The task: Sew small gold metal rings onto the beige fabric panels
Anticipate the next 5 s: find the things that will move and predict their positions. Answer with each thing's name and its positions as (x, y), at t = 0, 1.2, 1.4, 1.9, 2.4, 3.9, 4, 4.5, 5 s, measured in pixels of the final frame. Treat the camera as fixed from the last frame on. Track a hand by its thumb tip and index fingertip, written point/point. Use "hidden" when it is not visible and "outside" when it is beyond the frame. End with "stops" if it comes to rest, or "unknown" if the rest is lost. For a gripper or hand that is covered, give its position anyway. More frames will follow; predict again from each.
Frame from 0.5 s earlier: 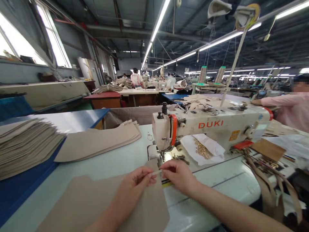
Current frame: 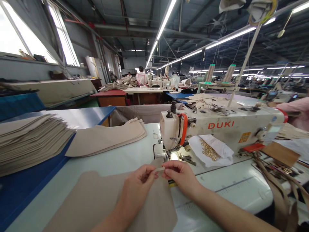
beige fabric panel: (110, 203) (110, 203) (110, 203) (110, 203) (110, 203) (110, 203) (110, 203) (113, 207) (118, 208)
small beige fabric tab: (159, 169) (154, 173) (155, 173) (157, 178) (158, 176) (160, 174) (161, 175) (162, 172) (165, 170)
small gold metal ring: (163, 168) (159, 172) (159, 172) (156, 178) (157, 175) (158, 174) (159, 175) (160, 172) hidden
left hand: (157, 172)/(158, 174) (155, 168)/(155, 172) (160, 173)/(157, 172) (155, 181)/(153, 182) (159, 178)/(153, 181) (158, 177)/(155, 177) (158, 175)/(157, 175) (156, 186)/(157, 171) (164, 172)/(166, 176)
right hand: (162, 171)/(162, 168) (159, 173)/(161, 171) (159, 172)/(161, 173) (156, 188)/(160, 181) (162, 177)/(164, 180) (163, 177)/(160, 179) (164, 177)/(162, 179) (168, 174)/(168, 175) (166, 173)/(168, 174)

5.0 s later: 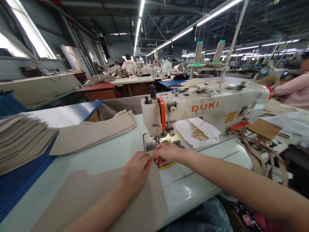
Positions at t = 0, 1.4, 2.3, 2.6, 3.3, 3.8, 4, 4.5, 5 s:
beige fabric panel: (104, 197) (105, 192) (108, 190) (108, 189) (105, 192) (103, 193) (105, 192) (119, 172) (121, 167)
small beige fabric tab: (153, 157) (153, 162) (154, 161) (154, 161) (154, 157) (154, 158) (154, 157) (158, 147) (158, 145)
left hand: (151, 159)/(153, 163) (152, 158)/(154, 162) (153, 158)/(155, 162) (154, 158)/(155, 162) (152, 159)/(156, 160) (152, 160)/(156, 162) (152, 159)/(157, 161) (157, 147)/(161, 150) (158, 145)/(161, 147)
right hand: (154, 159)/(155, 160) (158, 177)/(158, 177) (158, 177)/(157, 177) (158, 177)/(158, 176) (157, 170)/(157, 169) (157, 170)/(158, 169) (158, 169)/(159, 169) (162, 157)/(162, 156) (163, 155)/(161, 154)

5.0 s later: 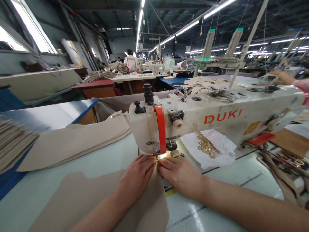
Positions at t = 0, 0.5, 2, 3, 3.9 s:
beige fabric panel: (102, 200) (103, 201) (108, 196) (96, 207) hidden
left hand: (156, 163)/(160, 164) (156, 163)/(159, 164) (154, 168)/(157, 162) (153, 169)/(157, 163) unknown
right hand: (162, 176)/(160, 174) (162, 176)/(161, 174) (160, 179)/(163, 179) (160, 184)/(161, 182) (150, 216)/(140, 208)

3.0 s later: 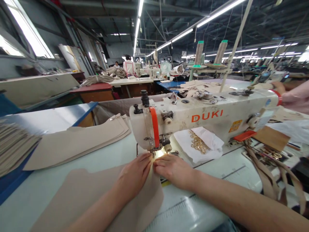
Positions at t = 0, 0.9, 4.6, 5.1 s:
beige fabric panel: (101, 195) hidden (77, 143) (77, 143)
right hand: (157, 178)/(158, 176) (148, 201)/(139, 195) (149, 212)/(137, 208) unknown

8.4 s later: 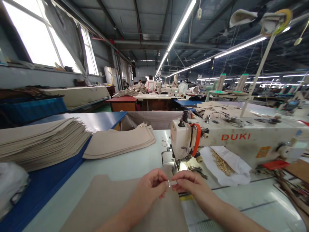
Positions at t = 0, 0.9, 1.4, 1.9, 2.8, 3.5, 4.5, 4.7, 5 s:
beige fabric panel: (121, 203) (121, 203) (121, 203) (121, 203) (121, 203) (121, 203) (117, 219) stops
left hand: (169, 185)/(167, 184) (168, 190)/(166, 190) (171, 185)/(165, 187) (171, 185)/(167, 184) (172, 185)/(172, 187) stops
right hand: (174, 182)/(172, 182) (167, 194)/(169, 186) (172, 184)/(174, 188) (174, 184)/(174, 189) (174, 184)/(174, 189) (178, 188)/(178, 190) (174, 183)/(175, 187) (174, 182)/(176, 187) (186, 188)/(183, 192)

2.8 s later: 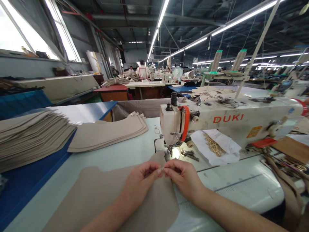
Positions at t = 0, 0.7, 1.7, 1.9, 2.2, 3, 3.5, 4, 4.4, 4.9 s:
beige fabric panel: (111, 197) (111, 197) (109, 211) (110, 211) (112, 208) (115, 198) (118, 195) (118, 195) (118, 195) (117, 197)
right hand: (165, 170)/(164, 175) (169, 174)/(168, 175) (166, 169)/(166, 172) (166, 168)/(167, 173) (177, 172)/(174, 176) (168, 187)/(170, 188) (169, 188)/(170, 189) (169, 187)/(170, 189) (169, 187)/(170, 189) (167, 180)/(167, 179)

